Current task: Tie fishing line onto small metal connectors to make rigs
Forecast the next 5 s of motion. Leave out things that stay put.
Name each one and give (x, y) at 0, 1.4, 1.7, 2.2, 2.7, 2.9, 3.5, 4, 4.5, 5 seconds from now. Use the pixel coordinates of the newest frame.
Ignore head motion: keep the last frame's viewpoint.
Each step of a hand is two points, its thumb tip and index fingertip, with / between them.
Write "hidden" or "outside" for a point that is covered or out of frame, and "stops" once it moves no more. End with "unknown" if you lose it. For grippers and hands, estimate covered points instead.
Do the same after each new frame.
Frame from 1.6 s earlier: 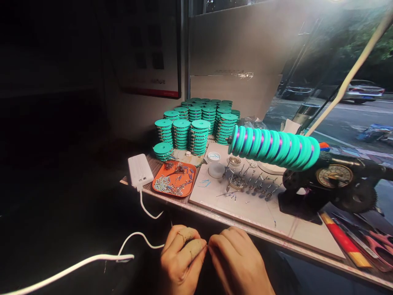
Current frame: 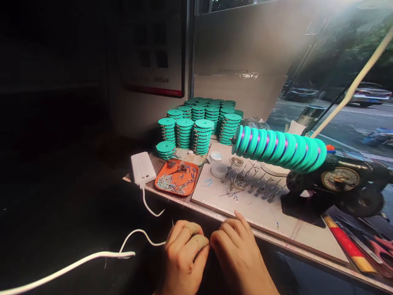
left hand: (203, 239)/(211, 249) (208, 242)/(214, 250) (206, 242)/(211, 252) (203, 242)/(207, 251) (209, 248)/(212, 247) (207, 245)/(212, 254) (207, 243)/(210, 254) (205, 242)/(209, 252) (210, 250)/(214, 245) (208, 244)/(211, 254)

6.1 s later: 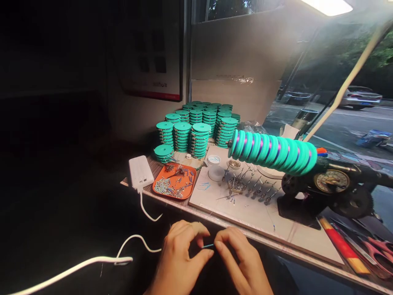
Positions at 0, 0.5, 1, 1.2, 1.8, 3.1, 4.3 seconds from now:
thin fishing line with small connector: (208, 245) (216, 237) (225, 230) (223, 230) (222, 233) (220, 230) (213, 236)
left hand: (206, 248)/(208, 242) (219, 241)/(218, 244) (221, 231)/(225, 233) (220, 230)/(223, 232) (218, 234)/(222, 238) (217, 230)/(219, 236) (214, 237)/(213, 246)
right hand: (218, 245)/(216, 253) (217, 238)/(214, 243) (250, 204)/(246, 213) (247, 204)/(243, 213) (225, 232)/(224, 238) (244, 212)/(240, 218) (220, 236)/(217, 246)

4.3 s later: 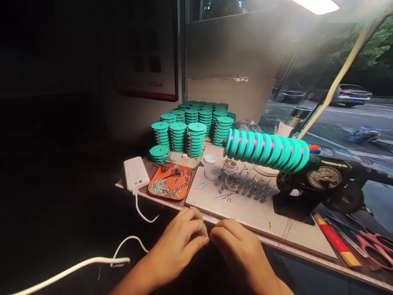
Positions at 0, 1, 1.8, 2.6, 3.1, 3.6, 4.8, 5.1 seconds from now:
left hand: (210, 238)/(209, 247) (206, 243)/(206, 243) (206, 243)/(205, 249) (203, 241)/(203, 242) (207, 245)/(207, 241) (205, 242)/(203, 245) (209, 233)/(206, 237) (202, 233)/(199, 233)

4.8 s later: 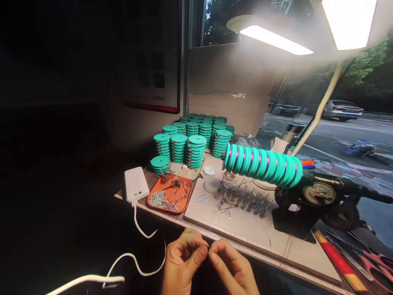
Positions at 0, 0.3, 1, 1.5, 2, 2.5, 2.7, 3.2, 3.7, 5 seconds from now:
thin fishing line with small connector: (208, 248) (209, 248) (208, 260) (208, 261) (208, 259) (207, 261) (207, 262) (202, 251) (206, 255) (206, 261)
left hand: (209, 249)/(207, 253) (202, 248)/(200, 248) (207, 258)/(204, 260) (209, 257)/(205, 263) (210, 263)/(207, 257) (206, 258)/(206, 262) (207, 261)/(206, 268) (204, 251)/(199, 255) (207, 257)/(206, 262) (201, 258)/(204, 265)
right hand: (212, 253)/(210, 262) (221, 251)/(219, 261) (216, 260)/(214, 269) (213, 259)/(211, 268) (215, 257)/(213, 267) (213, 261)/(212, 269) (213, 263)/(211, 271) (204, 268)/(205, 276) (207, 265)/(208, 274) (210, 265)/(209, 276)

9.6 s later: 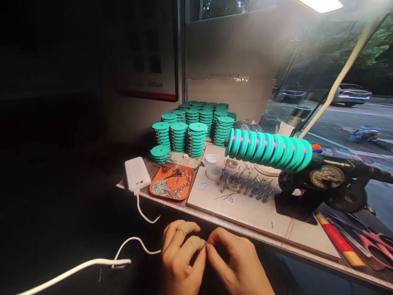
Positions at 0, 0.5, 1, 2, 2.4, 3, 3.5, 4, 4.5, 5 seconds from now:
right hand: (209, 243)/(209, 256) (210, 246)/(209, 257) (209, 244)/(212, 256) (210, 249)/(212, 253) (214, 246)/(208, 247) (217, 239)/(212, 251) (215, 241)/(210, 249) stops

